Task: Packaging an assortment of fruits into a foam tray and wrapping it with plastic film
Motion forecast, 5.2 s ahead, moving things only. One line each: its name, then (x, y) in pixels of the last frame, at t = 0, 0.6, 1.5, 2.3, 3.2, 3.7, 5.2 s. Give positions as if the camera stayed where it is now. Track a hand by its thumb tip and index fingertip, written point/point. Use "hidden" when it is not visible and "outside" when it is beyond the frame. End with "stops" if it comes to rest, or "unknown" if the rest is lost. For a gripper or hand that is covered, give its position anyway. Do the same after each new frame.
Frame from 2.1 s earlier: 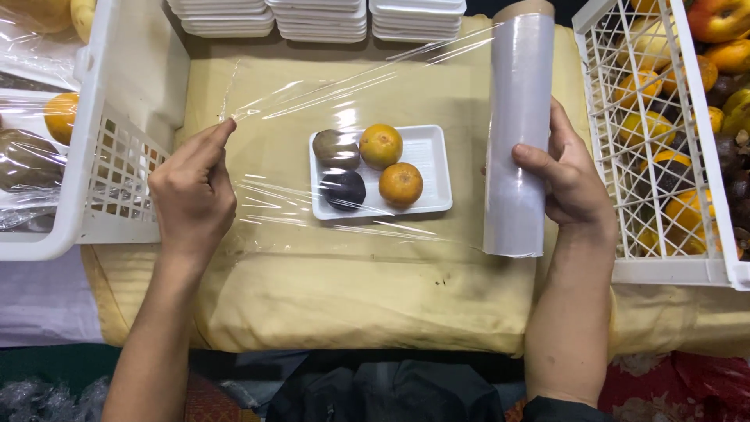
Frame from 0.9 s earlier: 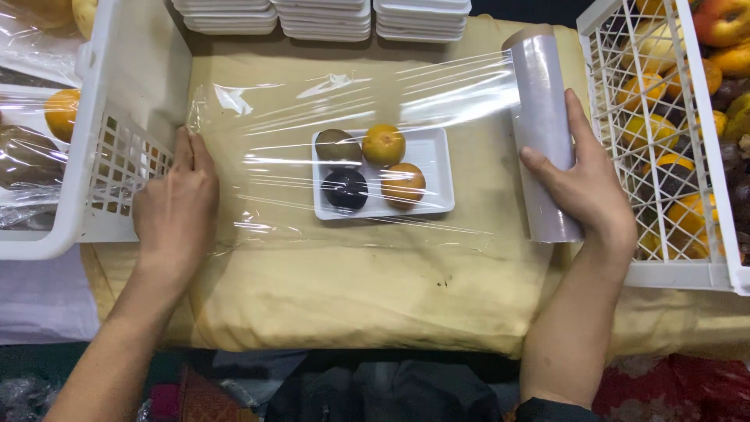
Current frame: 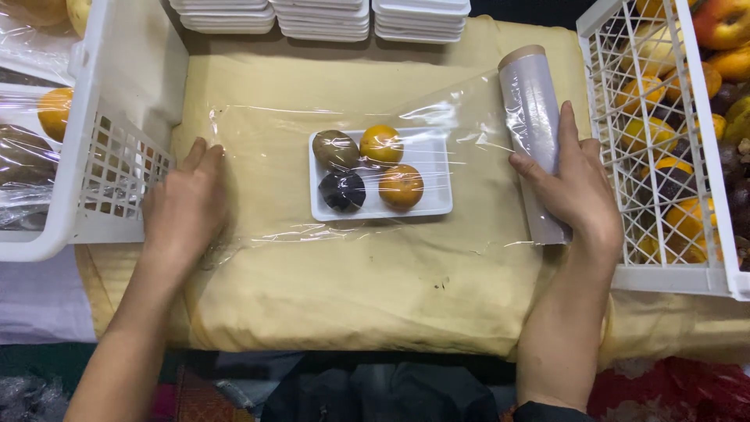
roll of plastic film: (537, 145) (535, 145) (547, 147) (570, 146) (576, 149) (578, 151) (589, 143)
sheet of clear plastic film: (363, 168) (362, 168) (370, 169) (378, 168) (383, 167) stops
left hand: (210, 180)/(216, 158) (347, 174)/(310, 116) (335, 183)/(307, 126) (336, 184)/(309, 126) (409, 145)/(413, 89) (553, 148)/(568, 133) (541, 188)/(588, 203)
right hand: (516, 154)/(570, 102) (538, 136)/(569, 104) (549, 159)/(567, 112) (563, 166)/(573, 130) (580, 170)/(592, 124) (592, 170)/(597, 127) (601, 171)/(610, 134)

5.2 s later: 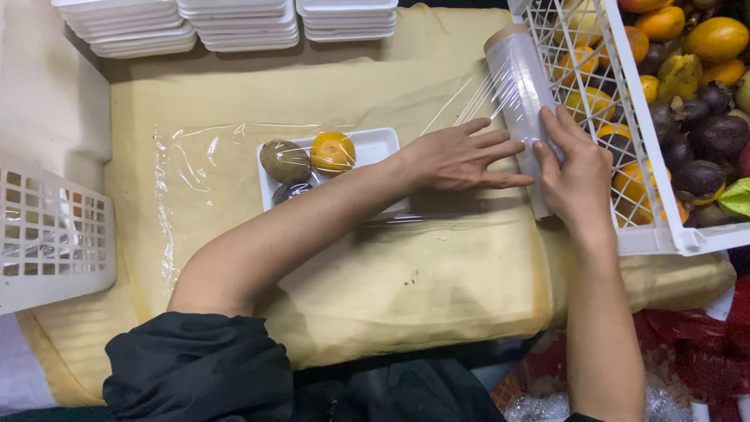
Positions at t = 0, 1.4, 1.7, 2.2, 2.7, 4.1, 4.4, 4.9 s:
left hand: (489, 170)/(533, 179) (499, 175)/(505, 172) (499, 176)/(502, 171) (488, 173)/(510, 181) (493, 170)/(504, 179) (522, 210)/(516, 205) (531, 205)/(522, 202) (519, 222)/(522, 227)
right hand: (541, 146)/(545, 109) (553, 150)/(528, 176) (546, 152)/(524, 180) (546, 149)/(532, 189) (562, 152)/(544, 181) (536, 153)/(548, 117) stops

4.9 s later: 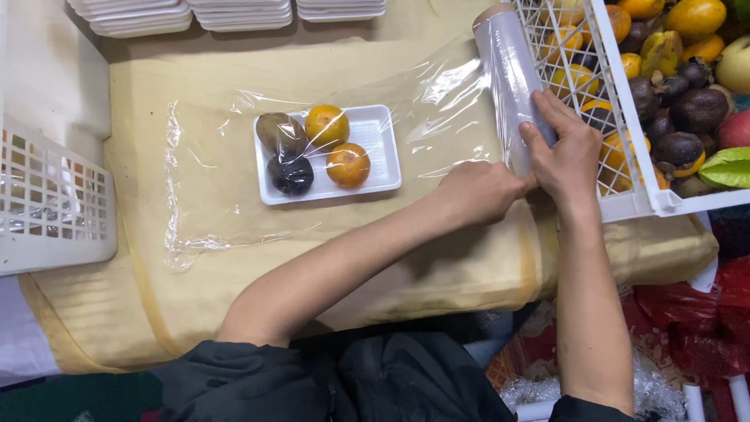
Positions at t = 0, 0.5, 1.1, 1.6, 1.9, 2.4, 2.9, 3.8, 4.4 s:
left hand: (506, 191)/(510, 198) (518, 202)/(511, 198) (505, 135)/(508, 125) (462, 106)/(465, 106) (493, 147)/(501, 101) (496, 90)/(495, 104) (471, 60)/(479, 63) (477, 24)/(473, 25) (515, 38)/(521, 24)

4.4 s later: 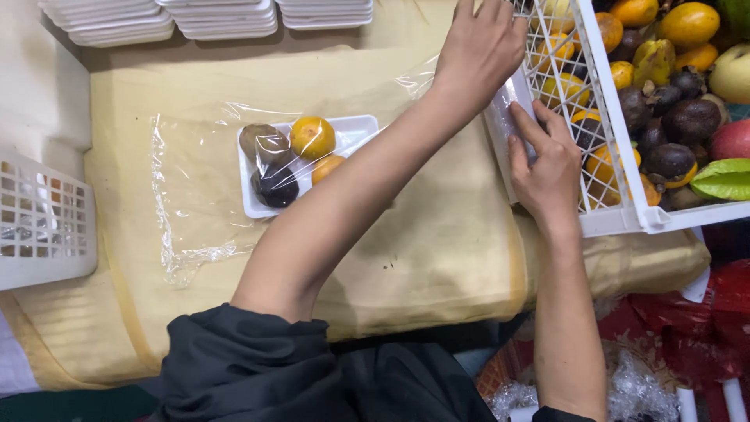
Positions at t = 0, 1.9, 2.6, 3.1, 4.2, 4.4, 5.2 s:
sheet of clear plastic film: (314, 161) (322, 160) (325, 160) (330, 163) stops
left hand: (500, 49)/(506, 36) (497, 12)/(477, 26) (444, 56)/(427, 67) (436, 37)/(426, 48) (448, 54)/(447, 43) (451, 60)/(448, 44) (430, 45)/(440, 18)
right hand: (515, 139)/(515, 106) (443, 89)/(443, 80) (458, 123)/(466, 126) (495, 175)/(501, 183) (476, 107)/(502, 78) (481, 77)/(496, 61) (508, 93)/(541, 58)

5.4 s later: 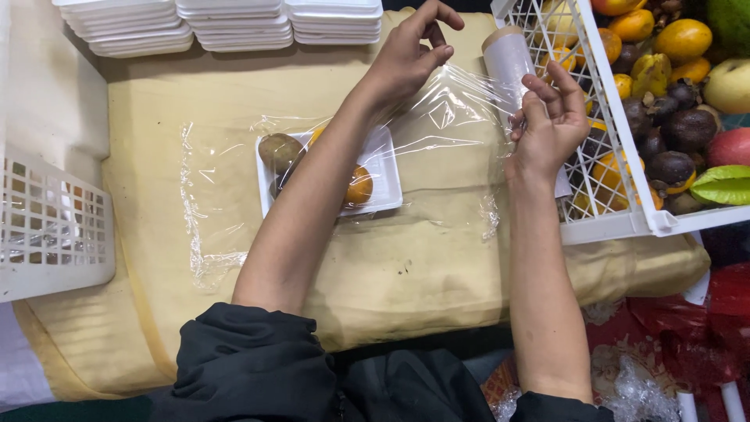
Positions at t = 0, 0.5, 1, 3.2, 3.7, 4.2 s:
left hand: (449, 51)/(458, 30) (450, 61)/(464, 50) (440, 65)/(451, 60) (251, 55)/(243, 40) (180, 172)/(168, 174) (157, 180)/(175, 174)
right hand: (525, 97)/(551, 66) (549, 80)/(563, 69) (551, 112)/(577, 80) (506, 215)/(504, 204) (408, 170)/(407, 139) (408, 175)/(407, 151)

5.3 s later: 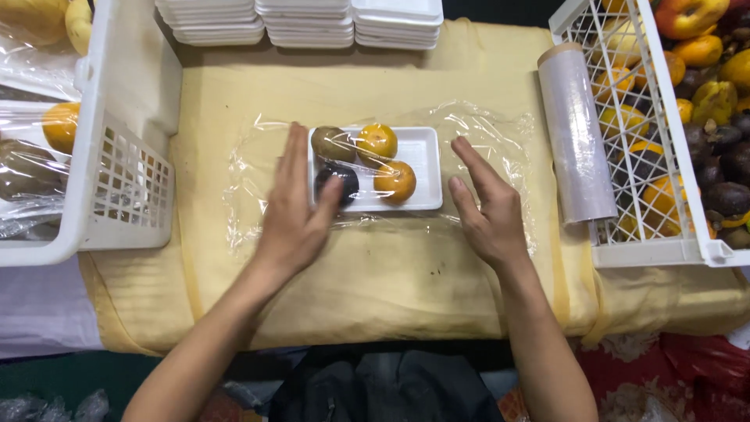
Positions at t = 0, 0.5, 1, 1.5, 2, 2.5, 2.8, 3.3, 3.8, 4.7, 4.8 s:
white foam tray with four fruits: (375, 169) (374, 167) (372, 170) (380, 150) (392, 137) (408, 137) (405, 141) (416, 122) (425, 119) (449, 134) (444, 134)
sheet of clear plastic film: (380, 173) (378, 171) (377, 174) (384, 150) (395, 136) (409, 137) (406, 141) (416, 127) (426, 125) (449, 138) (444, 138)
left hand: (334, 180)/(303, 129) (362, 191)/(306, 143) (360, 190)/(310, 142) (332, 162)/(292, 115) (317, 155)/(297, 123) (343, 149)/(344, 125) (351, 140)/(360, 136) (347, 128)/(353, 131) (350, 125)/(359, 130) (401, 150)/(401, 144) (400, 150)/(398, 145)
right hand: (453, 178)/(453, 140) (427, 180)/(443, 145) (423, 189)/(442, 146) (444, 172)/(467, 121) (461, 165)/(492, 109) (481, 164)/(511, 105) (483, 165)/(506, 109) (530, 151)/(513, 106) (477, 153)/(475, 132) (462, 179)/(462, 161) (464, 184)/(465, 165)

